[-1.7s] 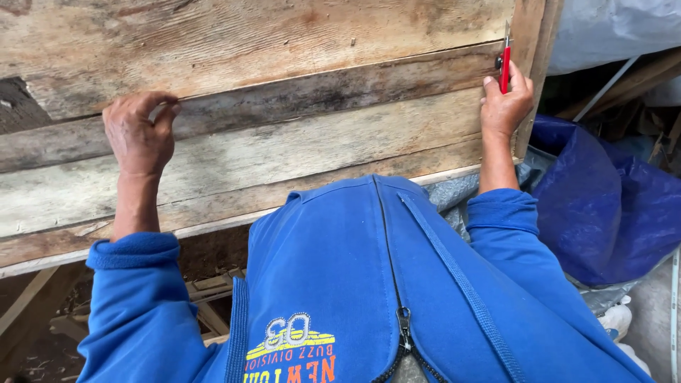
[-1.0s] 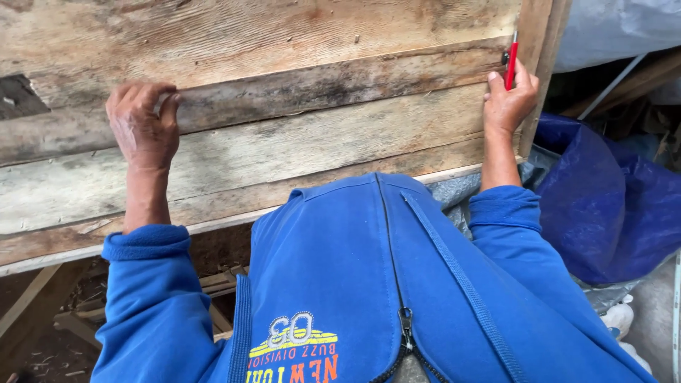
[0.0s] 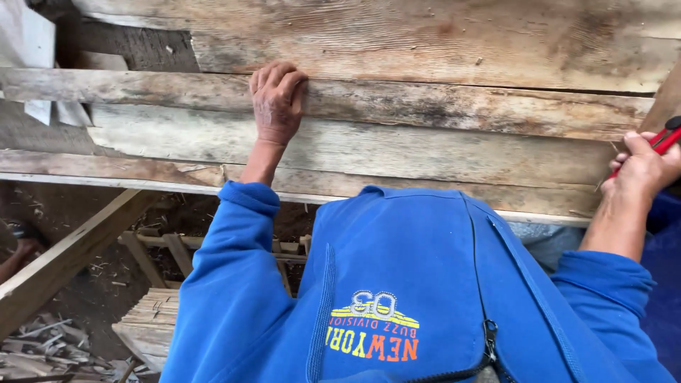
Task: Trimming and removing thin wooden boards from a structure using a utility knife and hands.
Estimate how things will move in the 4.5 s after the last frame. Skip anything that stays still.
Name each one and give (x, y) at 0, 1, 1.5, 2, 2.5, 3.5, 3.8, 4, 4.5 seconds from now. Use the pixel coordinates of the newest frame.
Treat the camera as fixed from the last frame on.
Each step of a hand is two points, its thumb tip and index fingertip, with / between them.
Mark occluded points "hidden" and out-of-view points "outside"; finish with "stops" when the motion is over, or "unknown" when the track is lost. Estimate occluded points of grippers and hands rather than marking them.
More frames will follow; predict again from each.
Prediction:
red utility knife: (662, 140) (646, 144) (652, 140) (647, 142) (639, 136) (626, 144) (625, 146) (629, 145) (641, 135)
narrow dark-stained wood strip: (314, 98) (312, 100) (308, 101) (312, 101) (330, 101) (310, 97) (310, 95) (309, 96) (290, 96)
left hand: (304, 79)/(305, 78) (310, 108)/(289, 81) (318, 108)/(302, 82) (326, 101)/(313, 80) (341, 120)/(324, 84) (182, 98)/(145, 108) (179, 97)/(146, 113) (179, 97)/(152, 112) (178, 92)/(155, 105)
right hand: (630, 135)/(646, 139) (615, 139)/(622, 148) (619, 136)/(629, 147) (613, 139)/(622, 145) (600, 137)/(617, 136) (608, 131)/(620, 142) (608, 133)/(619, 145) (610, 134)/(621, 145) (612, 133)/(630, 138)

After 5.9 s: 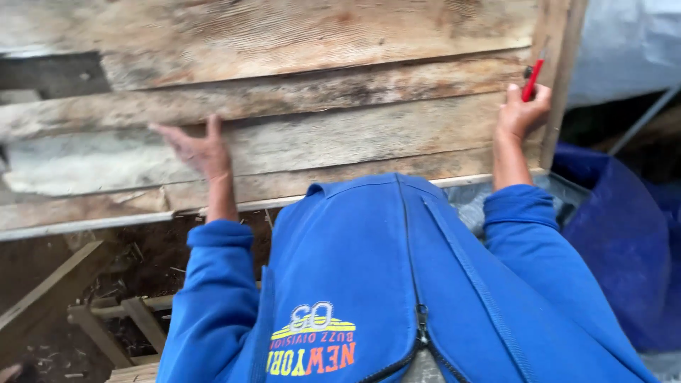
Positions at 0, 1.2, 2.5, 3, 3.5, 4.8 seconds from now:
red utility knife: (531, 80) (454, 93) hidden hidden (469, 68) (484, 100)
left hand: (220, 112)/(151, 123) (316, 126)/(301, 109) (318, 125)/(306, 124) (314, 128)/(305, 113) (323, 132)/(300, 104) (273, 116)/(244, 98)
right hand: (515, 86)/(530, 84) (443, 92)/(465, 79) (463, 75)/(464, 72) (464, 76)/(479, 78) (452, 94)/(468, 63) (490, 104)/(493, 92)

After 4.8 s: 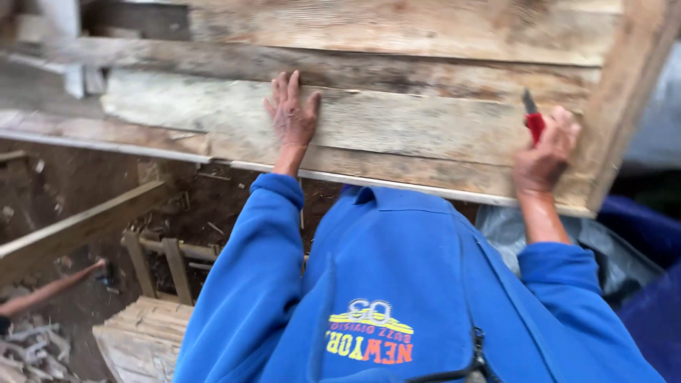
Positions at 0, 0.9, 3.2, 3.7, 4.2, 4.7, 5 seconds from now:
red utility knife: (533, 121) (544, 123) hidden hidden hidden (564, 126) (562, 125)
bunch of pale veneer scraps: (68, 45) (68, 45) (26, 63) hidden hidden hidden hidden
left hand: (318, 94)/(297, 73) (172, 86)/(150, 75) (46, 52)/(42, 28) (92, 13)/outside (103, 22)/(58, 20) (305, 76)/(305, 59) (390, 107)/(388, 75)

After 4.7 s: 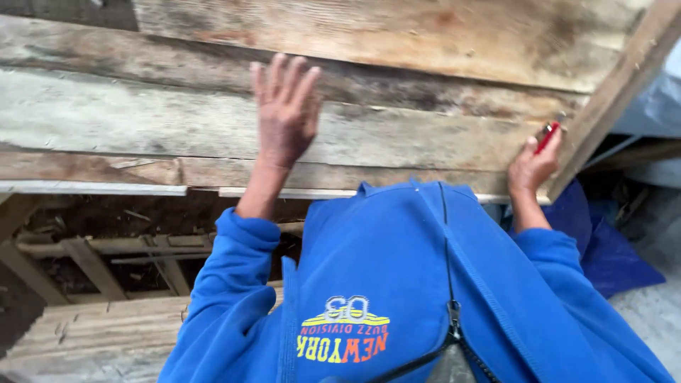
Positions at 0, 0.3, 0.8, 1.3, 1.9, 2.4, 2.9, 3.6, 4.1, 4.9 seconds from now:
red utility knife: (546, 137) (546, 138) (517, 132) (542, 142) (514, 160) (512, 142) (521, 141) (527, 133) (522, 136) (331, 102)
left hand: (313, 95)/(316, 74) (402, 122)/(407, 91) (416, 122)/(427, 101) (419, 125)/(423, 112) (426, 116)/(412, 114) (420, 117)/(409, 109) (386, 114)/(348, 93) (312, 101)/(283, 77) (255, 96)/(252, 86) (277, 81)/(263, 86)
right hand: (534, 142)/(559, 128) (533, 145)/(560, 128) (514, 147)/(536, 128) (540, 155)/(556, 138) (526, 170)/(530, 153) (526, 150)/(519, 138) (518, 141)/(522, 130) (520, 137)/(523, 124) (510, 143)/(510, 132) (354, 108)/(327, 93)

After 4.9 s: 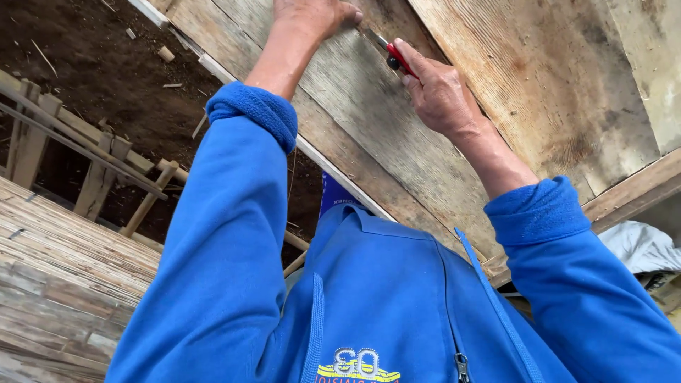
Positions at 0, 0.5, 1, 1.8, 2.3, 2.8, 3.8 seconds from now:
red utility knife: (395, 55) (386, 42) (363, 6) (372, 16) outside outside outside
left hand: (346, 8)/(331, 1) outside outside outside outside outside outside
right hand: (408, 79)/(400, 41) (402, 69)/(394, 27) (383, 36)/outside (378, 42)/(374, 8) outside (406, 2)/outside (410, 3)/outside

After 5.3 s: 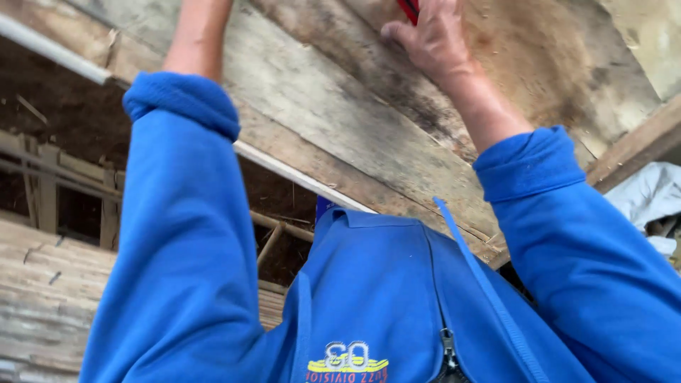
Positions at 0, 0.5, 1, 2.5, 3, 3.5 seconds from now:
red utility knife: (409, 9) (471, 54) (449, 67) outside outside outside
right hand: (385, 28)/outside (439, 85)/(476, 52) (451, 86)/(453, 81) outside outside outside

